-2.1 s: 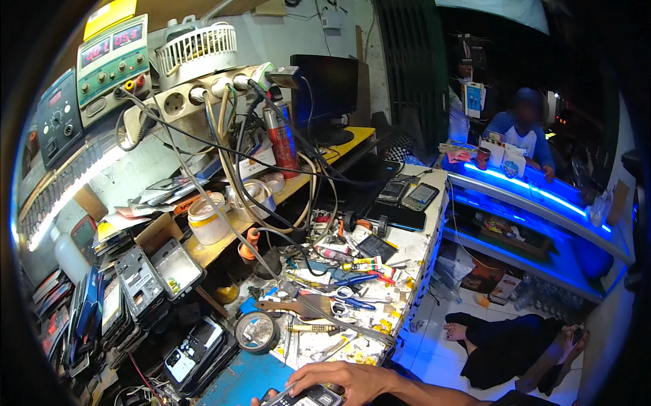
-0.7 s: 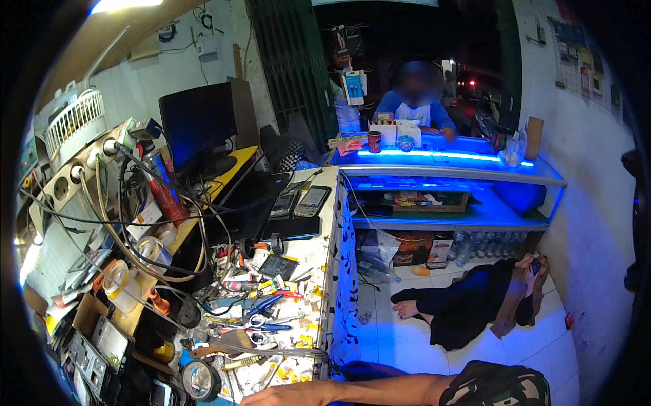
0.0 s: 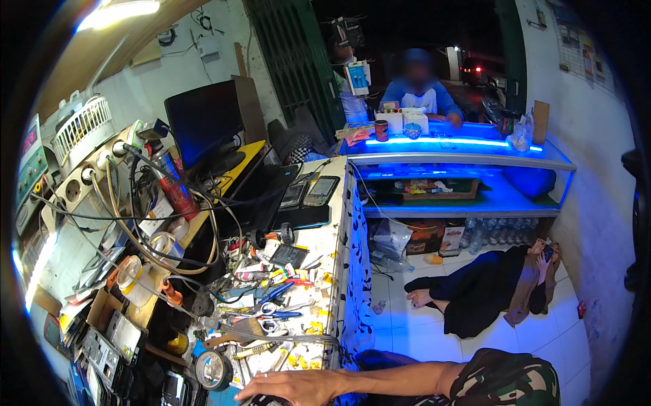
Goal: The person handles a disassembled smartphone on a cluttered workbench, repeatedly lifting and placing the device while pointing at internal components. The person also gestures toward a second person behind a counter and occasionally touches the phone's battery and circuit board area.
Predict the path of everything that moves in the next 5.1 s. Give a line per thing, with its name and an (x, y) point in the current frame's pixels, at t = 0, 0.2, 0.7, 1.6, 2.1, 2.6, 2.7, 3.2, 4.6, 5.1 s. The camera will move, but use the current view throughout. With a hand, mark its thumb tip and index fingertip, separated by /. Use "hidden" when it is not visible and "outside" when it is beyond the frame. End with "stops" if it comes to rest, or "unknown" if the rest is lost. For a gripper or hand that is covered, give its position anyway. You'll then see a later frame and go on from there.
silver-blue phone with exposed battery: (264, 402) outside outside (170, 401) stops
right hand: outside/(237, 393) outside/(243, 391) outside/(174, 377) outside outside outside outside outside outside outside

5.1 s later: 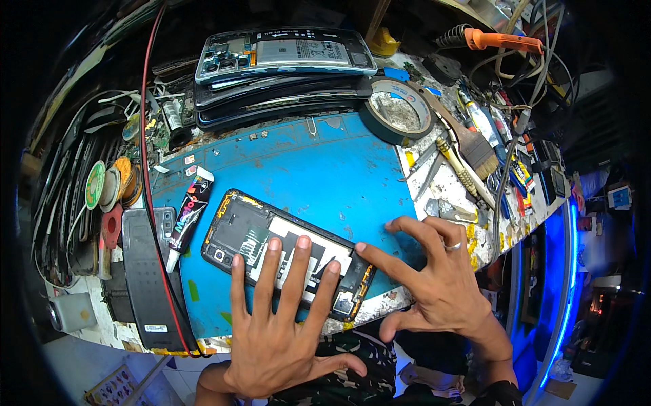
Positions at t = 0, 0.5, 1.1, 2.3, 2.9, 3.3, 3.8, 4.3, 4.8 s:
black backless phone with white stickers: (289, 256) (288, 255) (283, 253) (273, 248) (273, 249) (271, 249) (273, 250) (276, 251) (281, 253)
left hand: (364, 368)/(329, 269) (365, 369)/(331, 274) (369, 371)/(336, 277) (345, 370)/(272, 261) (344, 370)/(272, 264) (345, 369)/(274, 263) (347, 370)/(277, 264) (344, 369)/(277, 266) (336, 363)/(271, 256)
right hand: (362, 340)/(357, 249) (356, 351)/(332, 239) (357, 342)/(332, 237) (333, 353)/(313, 230) (321, 340)/(305, 221) (303, 339)/(290, 218) (295, 310)/(281, 207) (277, 298)/(270, 204) (297, 288)/(277, 203)

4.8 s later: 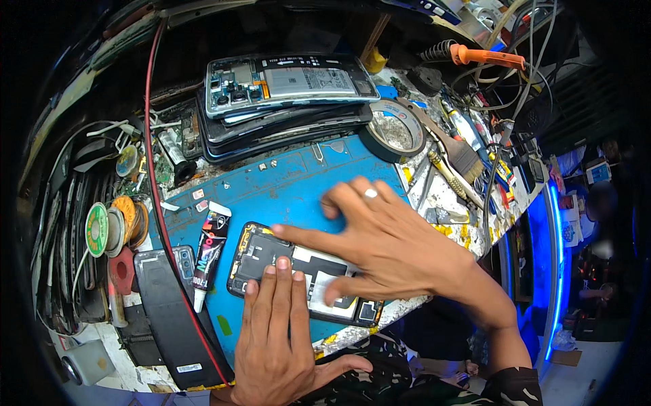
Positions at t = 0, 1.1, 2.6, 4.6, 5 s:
black backless phone with white stickers: (306, 276) (307, 277) (360, 344) (360, 355) (340, 348)
left hand: (364, 365)/(294, 280) (354, 360)/(284, 275) (402, 382)/(293, 255) (421, 397)/(298, 274) (378, 405)/(264, 280)
right hand: (324, 306)/(291, 228) (354, 310)/(332, 245) (404, 363)/(408, 301) (406, 370)/(374, 368) (437, 297)/(434, 272)

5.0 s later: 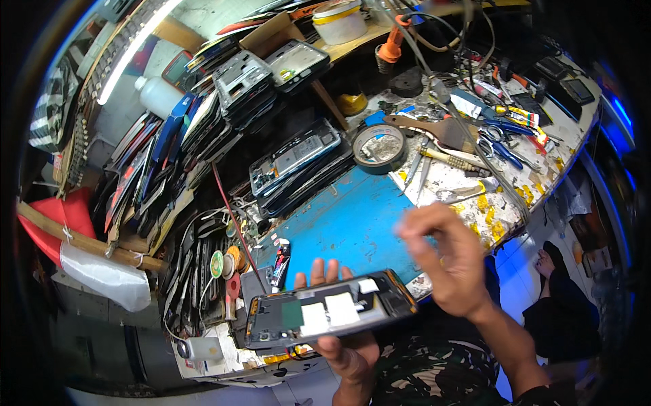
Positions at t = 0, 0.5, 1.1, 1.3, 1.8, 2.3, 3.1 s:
left hand: (321, 343)/(297, 272) (309, 327)/(278, 283) (339, 333)/(307, 277) (331, 342)/(310, 273) (309, 331)/(299, 275) (325, 333)/(301, 283) (320, 290)/(309, 261)
right hand: (393, 266)/(391, 246) (348, 330)/(338, 318) (460, 267)/(328, 299) (420, 312)/(308, 310) (345, 344)/(281, 307) (304, 313)/(302, 315) (293, 263)/(296, 270)

